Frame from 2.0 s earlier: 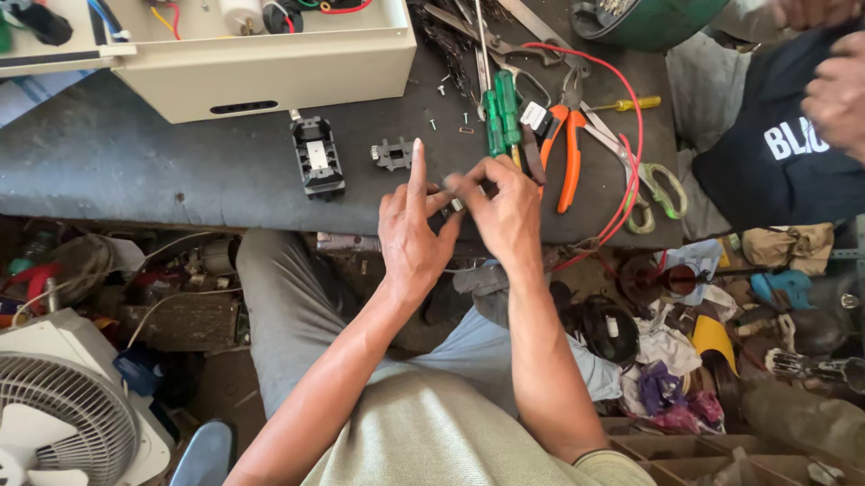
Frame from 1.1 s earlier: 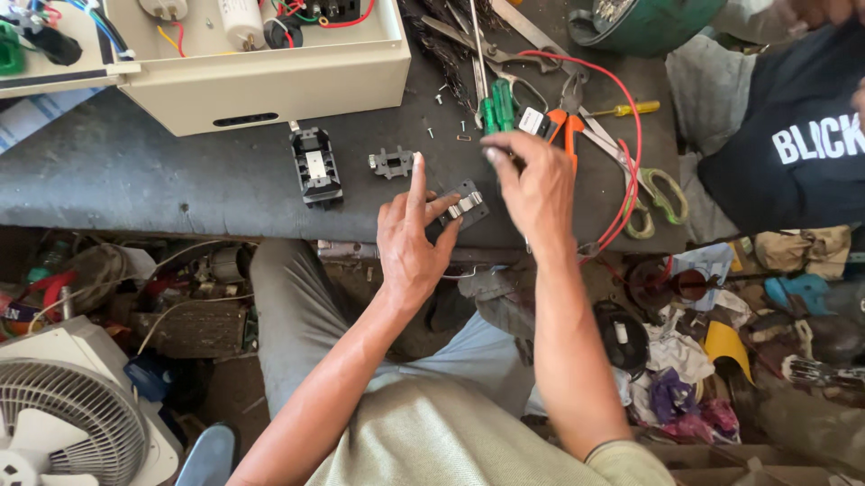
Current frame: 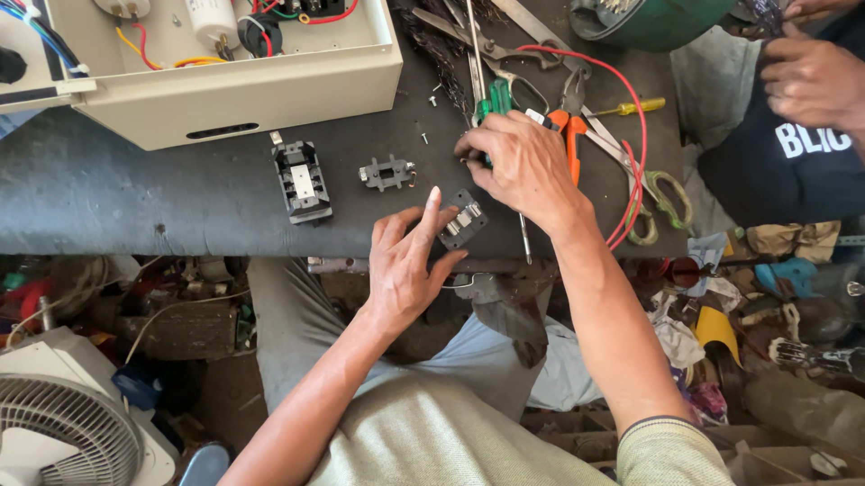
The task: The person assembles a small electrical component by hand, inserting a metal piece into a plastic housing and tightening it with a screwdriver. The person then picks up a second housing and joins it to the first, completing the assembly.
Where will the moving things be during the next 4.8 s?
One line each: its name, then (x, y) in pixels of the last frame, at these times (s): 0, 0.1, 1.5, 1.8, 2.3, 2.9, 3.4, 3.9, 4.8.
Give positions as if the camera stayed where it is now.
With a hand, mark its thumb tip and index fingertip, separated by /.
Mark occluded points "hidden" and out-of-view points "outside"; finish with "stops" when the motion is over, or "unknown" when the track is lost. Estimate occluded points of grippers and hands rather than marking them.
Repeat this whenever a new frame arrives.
left hand: (460, 255)/(435, 191) (461, 256)/(437, 194) (464, 256)/(447, 198) (464, 256)/(447, 198) (464, 256)/(449, 198) (464, 255)/(453, 200) (464, 256)/(450, 197) (461, 254)/(449, 203) (456, 235)/(439, 193)
right hand: (473, 167)/(468, 154) (473, 168)/(470, 158) (490, 220)/(497, 209) (490, 220)/(494, 209) (485, 222)/(491, 207) (482, 219)/(488, 204) (478, 219)/(481, 197) (474, 219)/(475, 198) (479, 223)/(470, 200)

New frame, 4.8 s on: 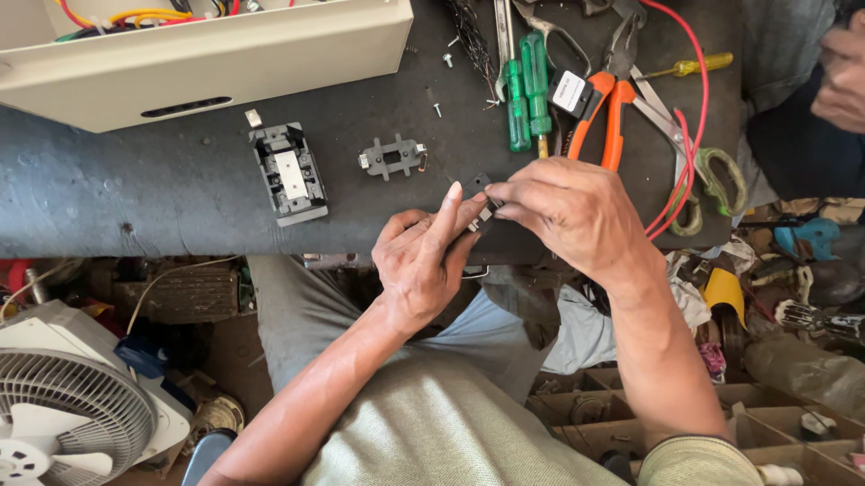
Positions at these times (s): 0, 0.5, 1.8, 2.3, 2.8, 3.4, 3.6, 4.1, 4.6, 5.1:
left hand: (474, 226)/(457, 184) (473, 226)/(448, 185) (474, 227)/(452, 182) (475, 226)/(452, 181) (476, 227)/(454, 182) (476, 227)/(457, 181) (477, 225)/(456, 183) (475, 226)/(456, 182) (474, 228)/(455, 182) (476, 233)/(474, 179)
right hand: (502, 214)/(493, 188) (500, 213)/(496, 186) (504, 215)/(501, 187) (500, 216)/(501, 187) (521, 202)/(519, 183) (512, 200)/(518, 183) (515, 201)/(514, 183) (509, 205)/(515, 184) (508, 209)/(508, 188) (513, 212)/(513, 193)

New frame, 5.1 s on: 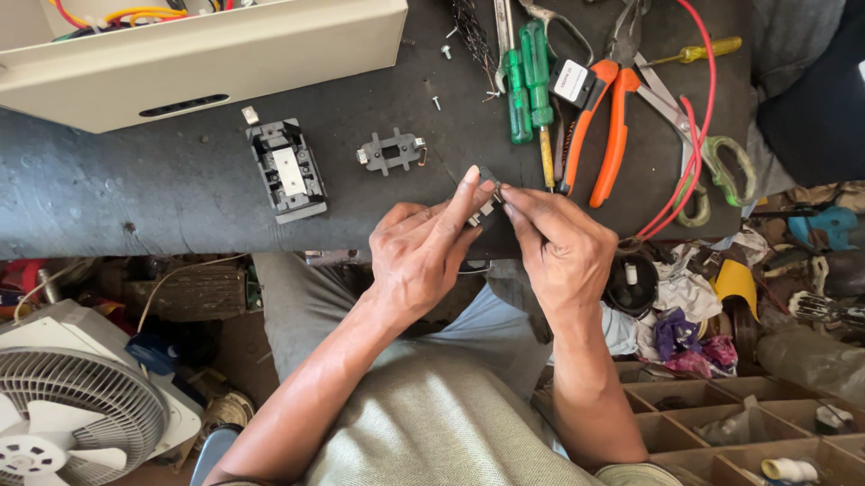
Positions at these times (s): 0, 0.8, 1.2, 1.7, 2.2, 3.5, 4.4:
left hand: (474, 226)/(471, 171) (474, 230)/(463, 169) (473, 230)/(457, 165) (471, 232)/(451, 162) (470, 228)/(449, 154) stops
right hand: (512, 205)/(511, 185) (505, 203)/(496, 175) (505, 206)/(485, 177) (505, 208)/(484, 188) (503, 205)/(493, 183) stops

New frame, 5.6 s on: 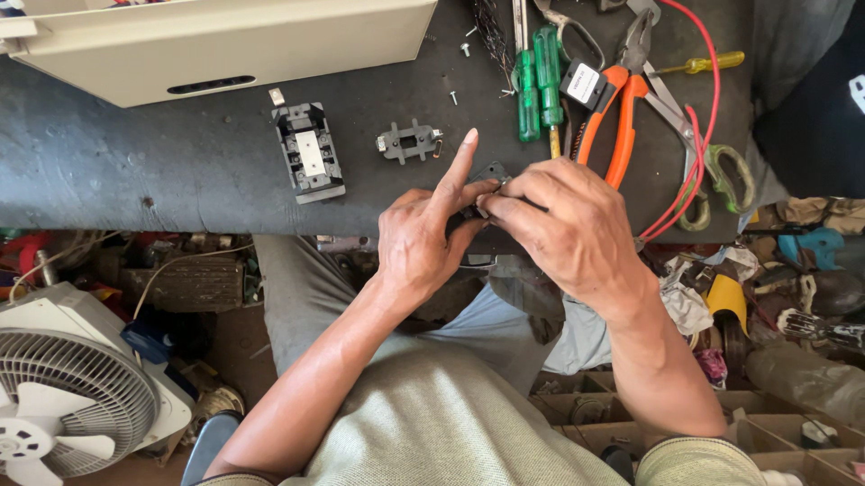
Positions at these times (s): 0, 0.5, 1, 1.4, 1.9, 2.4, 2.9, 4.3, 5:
left hand: (480, 225)/(469, 137) (481, 223)/(469, 136) (475, 228)/(476, 136) (474, 221)/(490, 130) (480, 218)/(489, 133) (484, 226)/(486, 136) (485, 216)/(491, 124) (476, 216)/(488, 139) (478, 217)/(501, 154)
right hand: (501, 217)/(491, 202) (494, 223)/(489, 194) (496, 220)/(496, 193) (498, 218)/(505, 190) (500, 217)/(502, 197) (506, 220)/(508, 203) (501, 207)/(502, 191) (488, 220)/(494, 205) (487, 219)/(499, 214)

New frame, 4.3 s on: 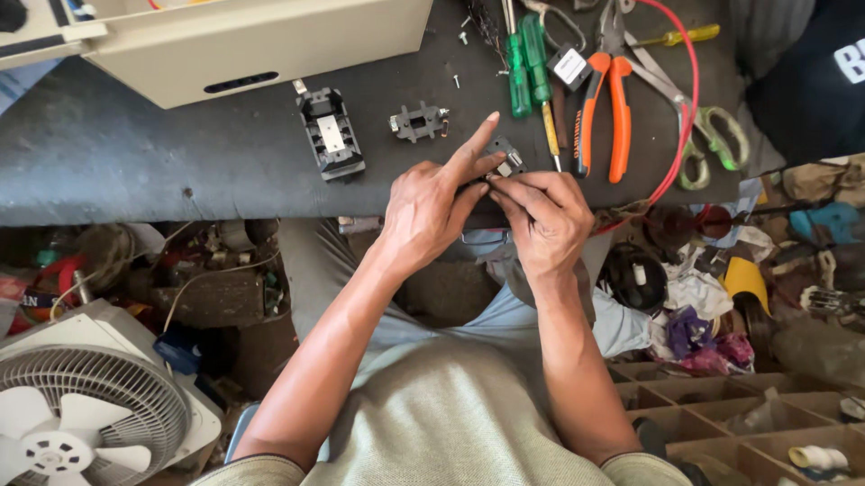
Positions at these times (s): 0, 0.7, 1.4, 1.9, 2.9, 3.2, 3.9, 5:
left hand: (484, 187)/(489, 111) (485, 186)/(501, 124) (483, 185)/(498, 129) (484, 183)/(494, 124) (477, 185)/(475, 151) (477, 188)/(474, 155) (480, 186)/(478, 125) (474, 178)/(480, 98)

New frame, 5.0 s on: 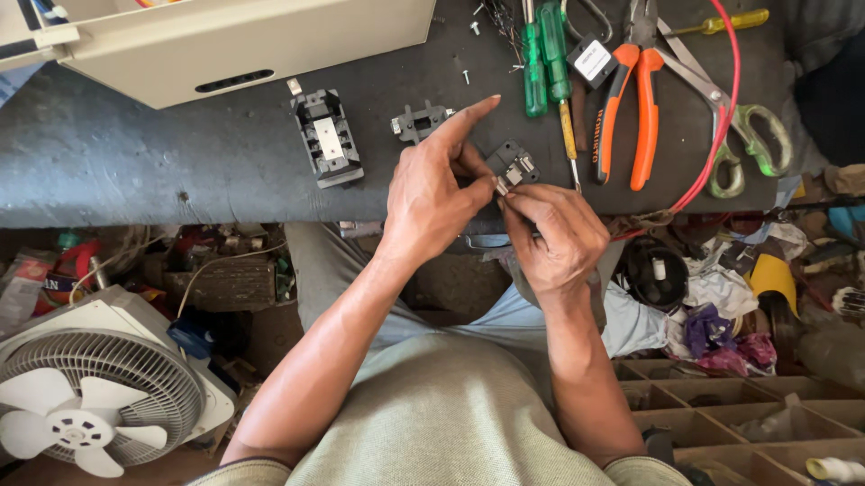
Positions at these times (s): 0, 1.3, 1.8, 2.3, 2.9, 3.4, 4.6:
green-handled screwdriver with yellow sleeve: (562, 101) (562, 101) (562, 101) (570, 125) (679, 99) (674, 124) (626, 198)
left hand: (482, 185)/(491, 96) (497, 198)/(475, 121) (494, 193)/(456, 123) (490, 191)/(452, 122) (494, 192)/(450, 125) (495, 194)/(450, 128) (498, 191)/(438, 129)
right hand: (505, 196)/(515, 196) (522, 201)/(514, 187) (570, 184)/(582, 149) (596, 213)/(579, 183) (709, 108)/(698, 96) (607, 114)/(647, 100) (547, 178)/(599, 160)

